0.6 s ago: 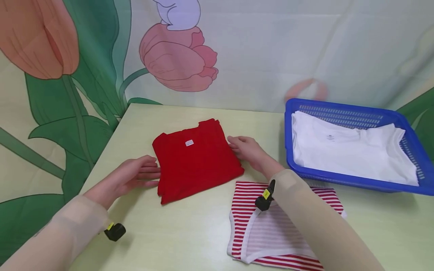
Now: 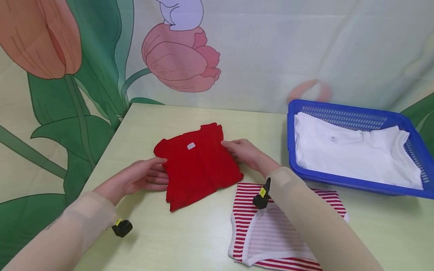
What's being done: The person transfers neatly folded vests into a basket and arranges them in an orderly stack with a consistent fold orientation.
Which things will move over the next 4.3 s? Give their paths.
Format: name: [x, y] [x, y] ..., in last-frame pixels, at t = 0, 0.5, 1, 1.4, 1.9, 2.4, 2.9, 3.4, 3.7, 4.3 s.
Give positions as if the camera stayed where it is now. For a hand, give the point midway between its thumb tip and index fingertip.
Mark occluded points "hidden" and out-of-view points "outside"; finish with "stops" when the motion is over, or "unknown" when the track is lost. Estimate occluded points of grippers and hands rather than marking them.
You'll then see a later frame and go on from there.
folded red vest: [199, 166] [196, 166] [196, 166] [197, 167] [196, 162] [201, 150] [220, 140] [246, 131] [262, 128] [294, 125]
left hand: [168, 161] [173, 159] [178, 160] [173, 159] [171, 152] [174, 138] [189, 125] [211, 115] [226, 111] [255, 107]
right hand: [216, 144] [209, 150] [210, 151] [213, 149] [215, 144] [222, 134] [242, 126] [267, 121] [282, 119] [312, 118]

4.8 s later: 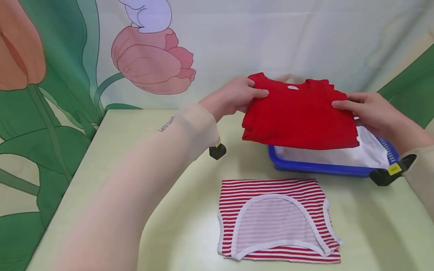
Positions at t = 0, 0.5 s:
folded red vest: [299, 114] [322, 116]
left hand: [256, 100] [276, 101]
right hand: [314, 108] [335, 109]

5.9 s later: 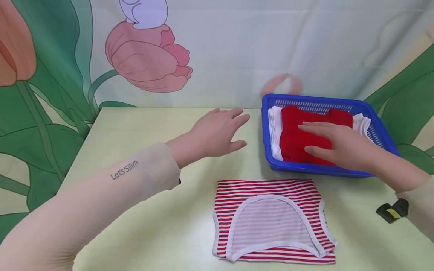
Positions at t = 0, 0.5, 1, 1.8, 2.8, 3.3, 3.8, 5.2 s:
folded red and white striped vest: [272, 220] [272, 220] [272, 220] [272, 221] [266, 222] [252, 222] [240, 221] [230, 218]
left hand: [238, 131] [217, 160] [216, 186] [222, 207] [216, 209] [201, 208] [191, 207] [185, 202]
right hand: [289, 141] [288, 168] [282, 194] [271, 211] [267, 215] [254, 217] [245, 216] [250, 211]

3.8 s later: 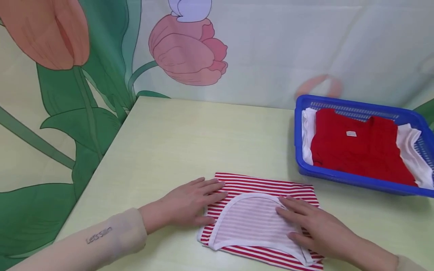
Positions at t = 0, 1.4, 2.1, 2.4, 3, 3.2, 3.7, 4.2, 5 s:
folded red and white striped vest: [262, 220] [252, 215] [251, 215] [248, 209] [242, 203] [241, 203] [241, 204] [241, 199] [238, 196]
left hand: [216, 199] [209, 194] [215, 203] [212, 193] [209, 178] [215, 187] [214, 193] [214, 181] [216, 173]
right hand: [268, 216] [273, 211] [278, 203] [275, 205] [269, 208] [267, 203] [261, 200] [259, 211] [251, 219]

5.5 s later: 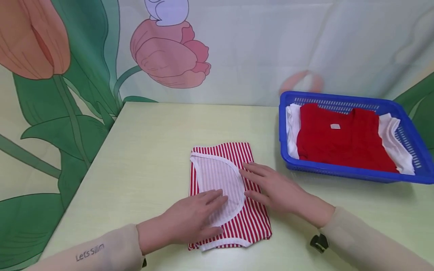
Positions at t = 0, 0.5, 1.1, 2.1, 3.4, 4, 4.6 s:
folded red and white striped vest: [228, 194] [228, 194] [226, 194] [221, 194] [219, 187] stops
left hand: [219, 204] [217, 210] [203, 204] [214, 218] [188, 192] [182, 180] [168, 175]
right hand: [235, 178] [227, 174] [235, 180] [231, 171] [239, 194] [244, 192] [263, 178]

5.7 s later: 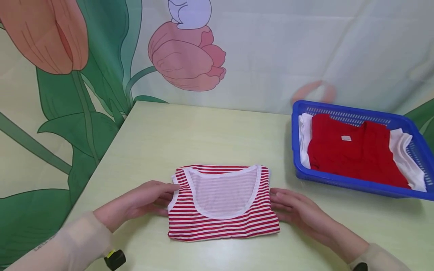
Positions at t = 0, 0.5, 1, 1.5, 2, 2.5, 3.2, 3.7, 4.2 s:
folded red and white striped vest: [222, 203] [223, 206] [223, 208] [223, 205] [223, 204] [221, 196] [222, 175] [248, 150] [275, 136]
left hand: [181, 186] [187, 188] [192, 191] [193, 190] [188, 185] [182, 174] [177, 153] [197, 129] [221, 114]
right hand: [261, 184] [253, 185] [244, 190] [244, 188] [249, 186] [251, 180] [260, 158] [286, 138] [311, 128]

